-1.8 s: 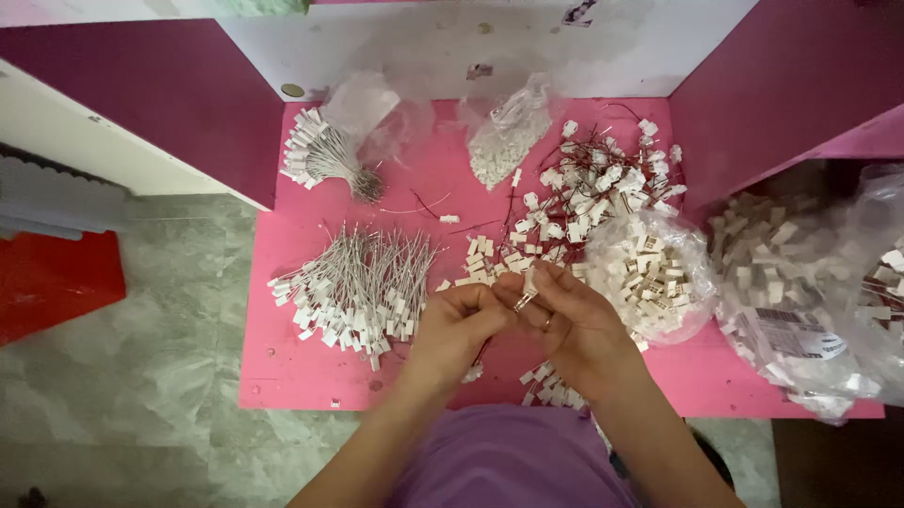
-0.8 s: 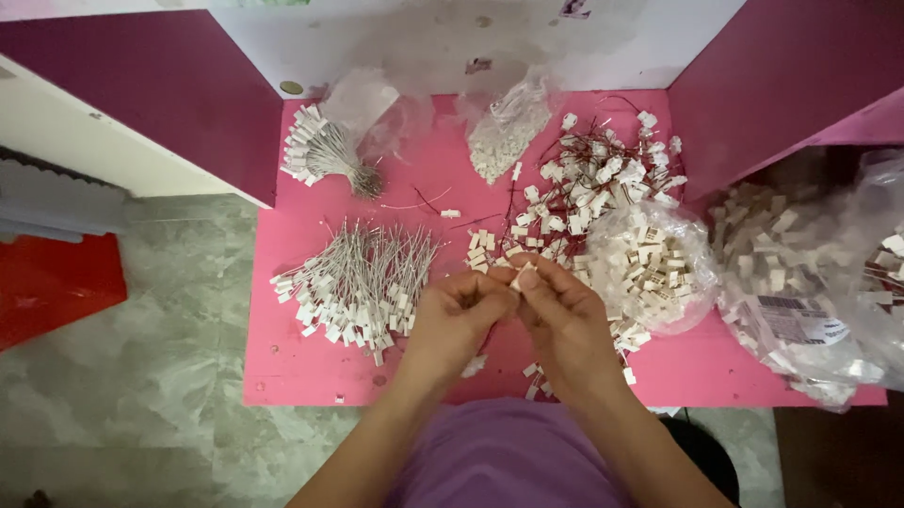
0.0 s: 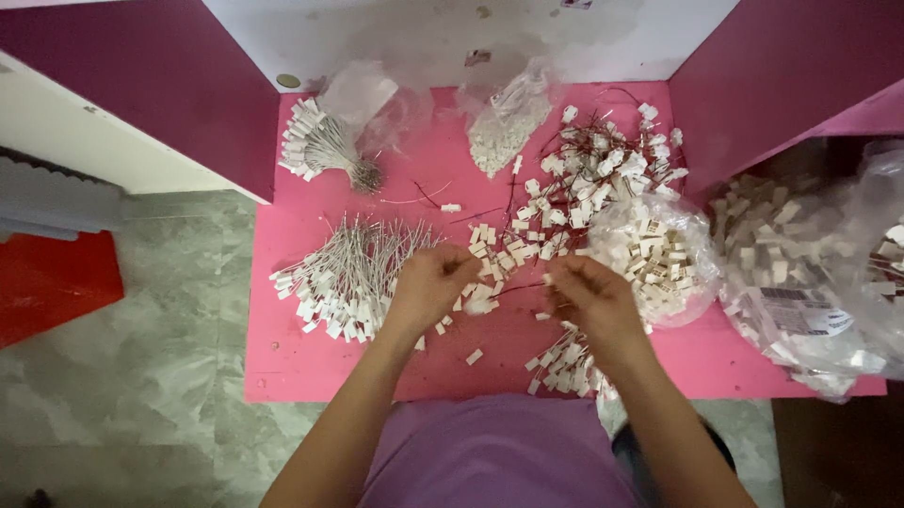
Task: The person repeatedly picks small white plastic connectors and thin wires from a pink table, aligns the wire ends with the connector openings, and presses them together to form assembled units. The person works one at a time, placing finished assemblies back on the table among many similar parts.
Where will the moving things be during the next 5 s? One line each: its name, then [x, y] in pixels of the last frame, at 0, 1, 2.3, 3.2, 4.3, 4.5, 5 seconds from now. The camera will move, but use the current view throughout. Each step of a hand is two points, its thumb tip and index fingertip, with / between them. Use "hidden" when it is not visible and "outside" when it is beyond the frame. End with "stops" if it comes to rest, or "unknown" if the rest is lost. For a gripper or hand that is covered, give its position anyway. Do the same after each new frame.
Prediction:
small white connector housing: [548, 279] [536, 298] [531, 277] [518, 288] [513, 307] [494, 316] [471, 324]
red wire with white plug: [508, 291] [511, 319] [503, 291] hidden [497, 341] [481, 348] [464, 359]
left hand: [475, 266]/[476, 266] [481, 279]/[472, 272] [512, 292]/[514, 269] [509, 300]/[512, 275] [413, 295]/[403, 295] [413, 291]/[403, 291] [422, 277]/[431, 278]
right hand: [558, 271]/[550, 269] [542, 286]/[536, 292] [544, 263]/[535, 266] [531, 276]/[517, 277] [509, 286]/[501, 301] [482, 297]/[477, 310] [454, 306]/[447, 316]

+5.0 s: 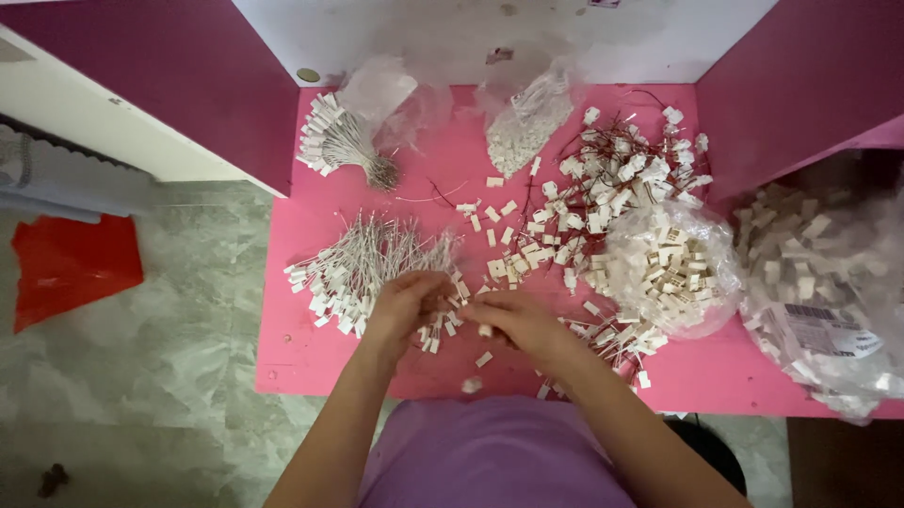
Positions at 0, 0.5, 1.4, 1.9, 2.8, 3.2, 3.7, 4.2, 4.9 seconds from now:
small white connector housing: [486, 329] [513, 327] [557, 298] [558, 300] [550, 285] [556, 285] [555, 286] [555, 287] [544, 287]
red wire with white plug: [477, 364] [514, 371] [547, 329] [532, 338] hidden hidden hidden hidden hidden
white wire pair with plug: [449, 289] [474, 261] [486, 324] [501, 314] [507, 314] [501, 323] [501, 318] [505, 320] hidden
left hand: [439, 280]/[447, 280] [478, 286]/[486, 290] [505, 293]/[514, 298] [517, 296]/[524, 304] [515, 306]/[511, 322] [513, 309]/[509, 326] [512, 305]/[509, 320] [520, 304]/[515, 320] [529, 298]/[534, 311]
right hand: [470, 310]/[462, 319] [497, 303]/[486, 312] [546, 266]/[536, 271] [551, 266]/[533, 268] [551, 254]/[545, 251] [558, 253]/[551, 247] [552, 256]/[548, 244] [552, 257]/[551, 245] [540, 261]/[544, 245]

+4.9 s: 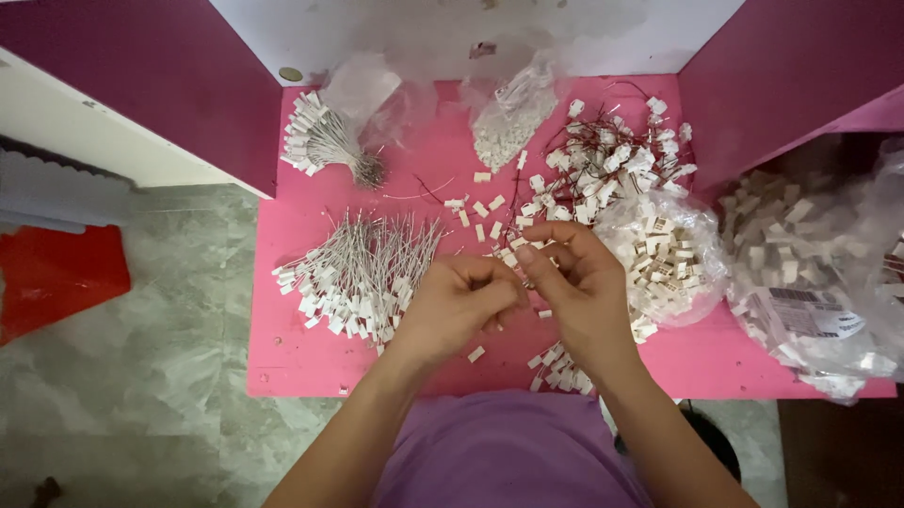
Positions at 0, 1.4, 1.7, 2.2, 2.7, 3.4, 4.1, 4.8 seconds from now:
small white connector housing: [530, 279] [525, 272] [526, 275] [537, 273] [529, 275] [531, 278] [560, 282] [533, 284]
red wire with white plug: hidden hidden hidden hidden hidden hidden [540, 307] [511, 306]
white wire pair with plug: hidden [492, 288] [496, 290] [499, 284] [503, 289] [502, 292] [526, 297] [503, 299]
left hand: [515, 290]/[521, 303] [514, 286]/[511, 285] [518, 282]/[513, 280] [521, 288]/[517, 274] [514, 288]/[510, 275] [524, 287]/[516, 272] [483, 274]/[469, 263] [522, 276]/[528, 269]
right hand: [525, 253]/[529, 236] [541, 258]/[527, 256] [537, 261]/[523, 263] [554, 259]/[541, 264] [544, 257]/[531, 268] [542, 262]/[527, 269] [565, 265]/[558, 275] [536, 270]/[527, 268]

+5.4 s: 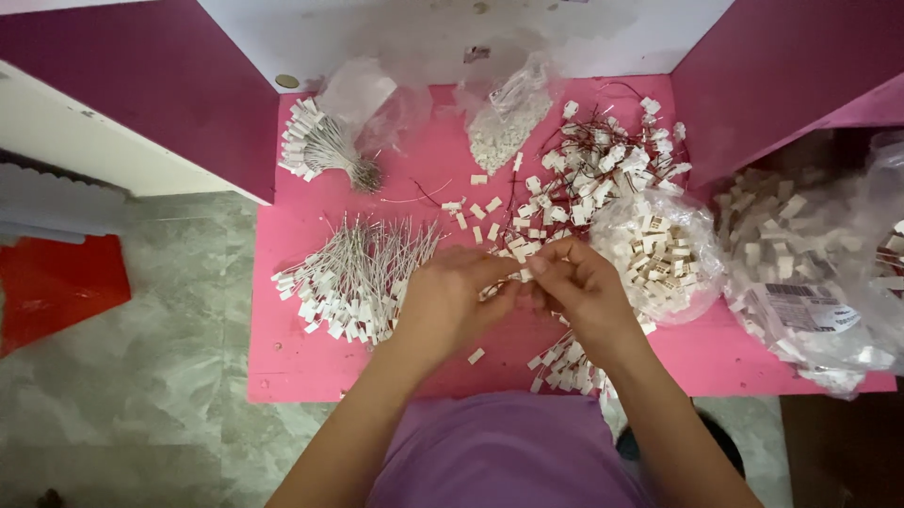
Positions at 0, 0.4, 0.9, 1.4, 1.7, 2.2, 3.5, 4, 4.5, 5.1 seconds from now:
small white connector housing: [525, 275] [519, 277] [571, 323] hidden hidden hidden hidden hidden hidden hidden
red wire with white plug: [522, 324] [533, 336] [546, 349] hidden hidden hidden hidden hidden hidden hidden
white wire pair with plug: [499, 285] [515, 315] [532, 346] hidden hidden hidden hidden hidden hidden hidden
red wire with white plug: hidden hidden hidden hidden hidden [514, 246] [481, 274] [495, 272] [493, 275] [454, 283]
left hand: [511, 286]/[514, 265] [513, 286]/[520, 266] [481, 285]/[483, 283] [497, 254]/[490, 252] [505, 238]/[490, 239] [505, 232]/[510, 233] [478, 230]/[484, 235] [509, 259]/[508, 257] [505, 265]/[504, 266] [467, 260]/[469, 265]
right hand: [538, 261]/[534, 267] [532, 262]/[534, 274] [580, 303]/[571, 315] [595, 278]/[600, 271] [551, 265]/[554, 260] [522, 259]/[511, 264] [499, 299]/[490, 286] [538, 242]/[529, 235] [525, 248]/[516, 242] [514, 254]/[508, 248]

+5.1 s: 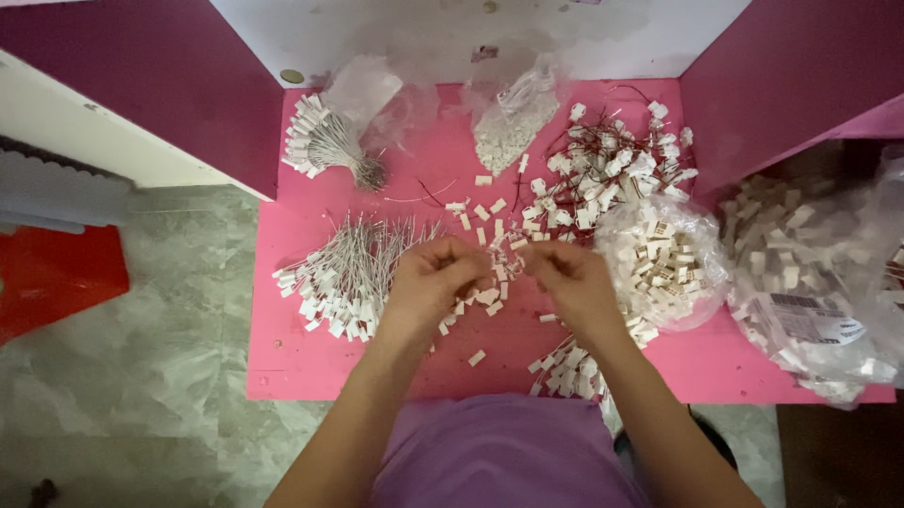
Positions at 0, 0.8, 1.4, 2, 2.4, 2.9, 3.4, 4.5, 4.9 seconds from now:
red wire with white plug: [470, 286] [451, 325] [459, 324] [467, 324] [464, 325] [488, 289] [492, 286] [544, 311] [531, 327]
small white connector housing: hidden hidden [519, 265] [525, 258] [512, 266] [511, 277] [515, 272] [574, 291] [560, 309]
left hand: [485, 264]/[487, 269] [471, 297]/[466, 305] [483, 298]/[478, 306] [499, 288]/[483, 300] [495, 283]/[494, 292] [491, 290]/[493, 294] [501, 289]/[501, 289] [506, 278]/[493, 275] [504, 290]/[488, 282]
right hand: [529, 259]/[523, 252] [518, 287]/[510, 267] [534, 267]/[519, 248] [540, 261]/[526, 234] [523, 271]/[510, 252] [524, 266]/[509, 269] [527, 265]/[516, 258] [580, 279]/[574, 286] [565, 298]/[561, 306]

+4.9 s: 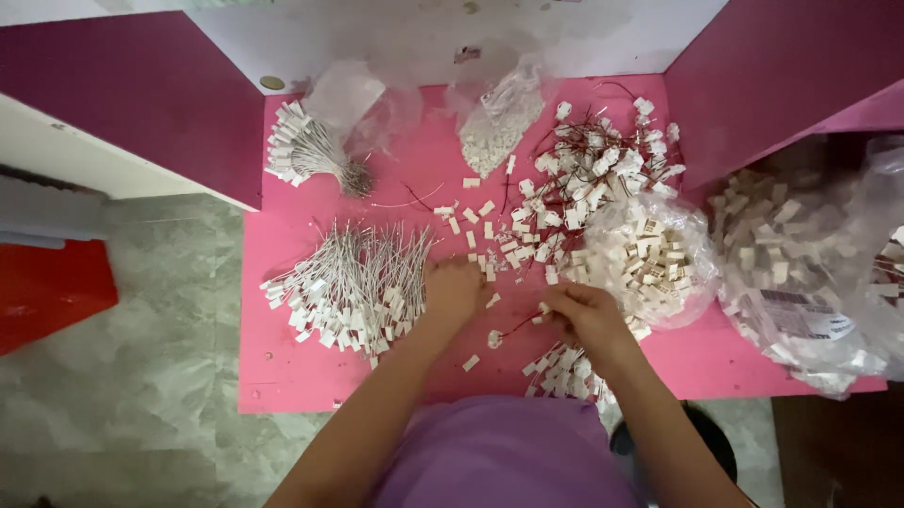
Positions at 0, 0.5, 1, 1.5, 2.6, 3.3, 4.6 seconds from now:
red wire with white plug: [516, 327] [485, 336] hidden hidden [502, 335] [445, 387] [462, 397]
small white connector housing: [544, 308] [518, 304] [511, 293] [504, 304] [527, 303] [453, 343] hidden
white wire pair with plug: hidden hidden hidden hidden hidden [403, 304] [421, 299]
left hand: [489, 290]/[473, 282] [507, 295]/[508, 282] [494, 310]/[500, 285] [487, 320]/[492, 296] [373, 325]/[364, 330] [405, 320]/[409, 327] [407, 259]/[413, 253]
right hand: [549, 297]/[545, 305] [525, 289]/[515, 292] [535, 285]/[527, 282] [528, 292]/[524, 293] [530, 282]/[519, 285] [435, 322]/[433, 326] [440, 367]/[449, 360]

